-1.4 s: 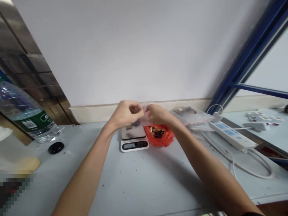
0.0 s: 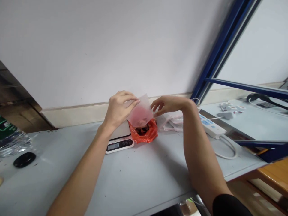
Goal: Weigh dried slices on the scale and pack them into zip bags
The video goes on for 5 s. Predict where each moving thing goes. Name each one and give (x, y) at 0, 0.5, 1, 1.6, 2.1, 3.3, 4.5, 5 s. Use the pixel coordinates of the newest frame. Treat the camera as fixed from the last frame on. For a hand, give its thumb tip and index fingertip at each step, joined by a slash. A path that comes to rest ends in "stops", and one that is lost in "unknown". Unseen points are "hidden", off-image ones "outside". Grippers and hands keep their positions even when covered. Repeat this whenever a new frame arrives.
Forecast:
clear zip bag: (139, 110) (115, 98) (76, 135) (79, 144) (94, 140) stops
clear zip bag: (173, 119) (173, 119) (173, 119) (173, 119) (173, 119) (139, 104) (112, 124) (115, 118)
left hand: (139, 101)/(140, 102) (104, 90)/(103, 94) (72, 115)/(69, 117) (95, 134)/(97, 131) (110, 117)/(112, 114) (126, 99)/(125, 97) (122, 119)/(123, 123) (119, 116)/(118, 120)
right hand: (154, 117)/(148, 112) (132, 105)/(134, 106) (94, 140)/(93, 145) (92, 158)/(86, 158) (144, 101)/(143, 103) (139, 96)/(141, 95) (125, 115)/(125, 112) (132, 112)/(132, 107)

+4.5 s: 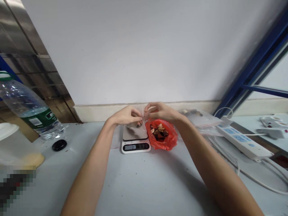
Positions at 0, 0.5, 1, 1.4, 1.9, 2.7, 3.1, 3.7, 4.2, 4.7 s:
clear zip bag: (135, 125) (138, 119) (144, 116) (152, 103) (164, 107) (123, 106) (105, 138) (105, 138) (106, 139) (108, 138)
left hand: (142, 121)/(143, 125) (139, 118)/(139, 121) (147, 105)/(147, 107) (142, 100)/(137, 92) (166, 98)/(162, 99) (110, 106)/(111, 107) (110, 131)/(112, 129) (111, 138)/(116, 129) (110, 137)/(115, 130) (114, 128)/(117, 125)
right hand: (145, 117)/(146, 114) (152, 115)/(153, 110) (152, 118)/(144, 112) (162, 113)/(154, 95) (184, 115)/(183, 118) (138, 108)/(138, 107) (113, 141)/(108, 144) (111, 149)/(109, 151) (114, 149)/(111, 152) (145, 119)/(137, 119)

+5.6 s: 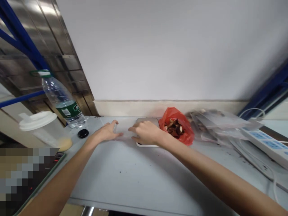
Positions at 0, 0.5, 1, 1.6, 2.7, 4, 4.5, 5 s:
clear zip bag: (124, 131) (119, 132) (121, 132) (136, 130) stops
clear zip bag: (220, 122) (220, 122) (220, 122) (220, 122) (166, 106) (156, 119) (157, 117) (162, 111)
left hand: (123, 133)/(117, 125) (116, 135)/(116, 129) (128, 130)/(131, 124) (162, 108)/(163, 107) (159, 96)/(153, 100) (164, 120)/(161, 123) (157, 116)/(159, 120) (163, 108)/(164, 110)
right hand: (133, 137)/(131, 132) (127, 142)/(124, 143) (130, 141)/(130, 145) (193, 102)/(188, 102) (180, 102)/(180, 112) (163, 119)/(165, 117) (166, 115)/(171, 110) (168, 111)/(161, 111)

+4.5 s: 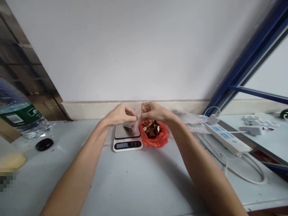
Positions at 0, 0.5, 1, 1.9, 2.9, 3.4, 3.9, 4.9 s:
clear zip bag: (133, 120) (139, 114) (150, 105) (155, 102) (90, 136) (97, 137) (103, 136) (103, 136)
clear zip bag: (191, 118) (191, 118) (191, 118) (191, 118) (191, 118) (191, 118) (188, 118) (182, 118)
left hand: (133, 119)/(136, 123) (139, 111)/(140, 112) (137, 99)/(133, 95) (151, 94)/(148, 92) (90, 131)/(88, 129) (109, 136)/(112, 125) (122, 117)/(123, 110) (157, 119)/(157, 122)
right hand: (142, 118)/(147, 112) (145, 113)/(139, 113) (158, 114)/(151, 103) (157, 119)/(153, 114) (100, 147)/(103, 146) (105, 147)/(102, 148) (145, 115)/(140, 115) (182, 121)/(180, 120)

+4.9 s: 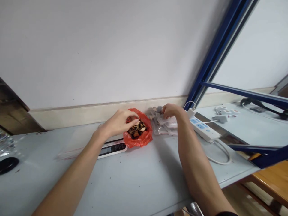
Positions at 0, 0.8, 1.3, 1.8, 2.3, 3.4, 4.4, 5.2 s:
clear zip bag: (165, 115) (141, 108) (117, 109) (109, 127) (109, 121) (123, 109) (73, 114) (63, 151)
left hand: (138, 120)/(139, 123) (134, 107)/(132, 98) (110, 98)/(108, 99) (122, 127)/(120, 131) (111, 119)/(110, 125) (120, 102)/(117, 100) (73, 111)/(72, 111) (83, 142)/(90, 136)
right hand: (164, 119)/(162, 118) (148, 109)/(145, 108) (132, 116)/(136, 117) (116, 124)/(125, 124) (128, 116)/(132, 116) (147, 121)/(150, 125) (102, 110)/(99, 110) (85, 155)/(82, 158)

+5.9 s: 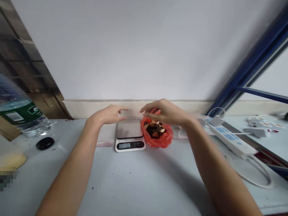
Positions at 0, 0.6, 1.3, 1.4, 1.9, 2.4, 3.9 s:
clear zip bag: (194, 123) (194, 122) (154, 100) (148, 106) (142, 120) (143, 118) (154, 107)
left hand: (127, 119)/(130, 111) (165, 121)/(167, 123) (146, 98)/(131, 80) (140, 103)/(129, 84) (149, 121)/(145, 125) (143, 119)/(142, 125) (146, 99)/(142, 97)
right hand: (144, 114)/(138, 115) (198, 117)/(187, 115) (165, 101)/(166, 106) (161, 111)/(163, 114) (146, 118)/(151, 120) (148, 118)/(155, 119) (171, 123)/(179, 127)

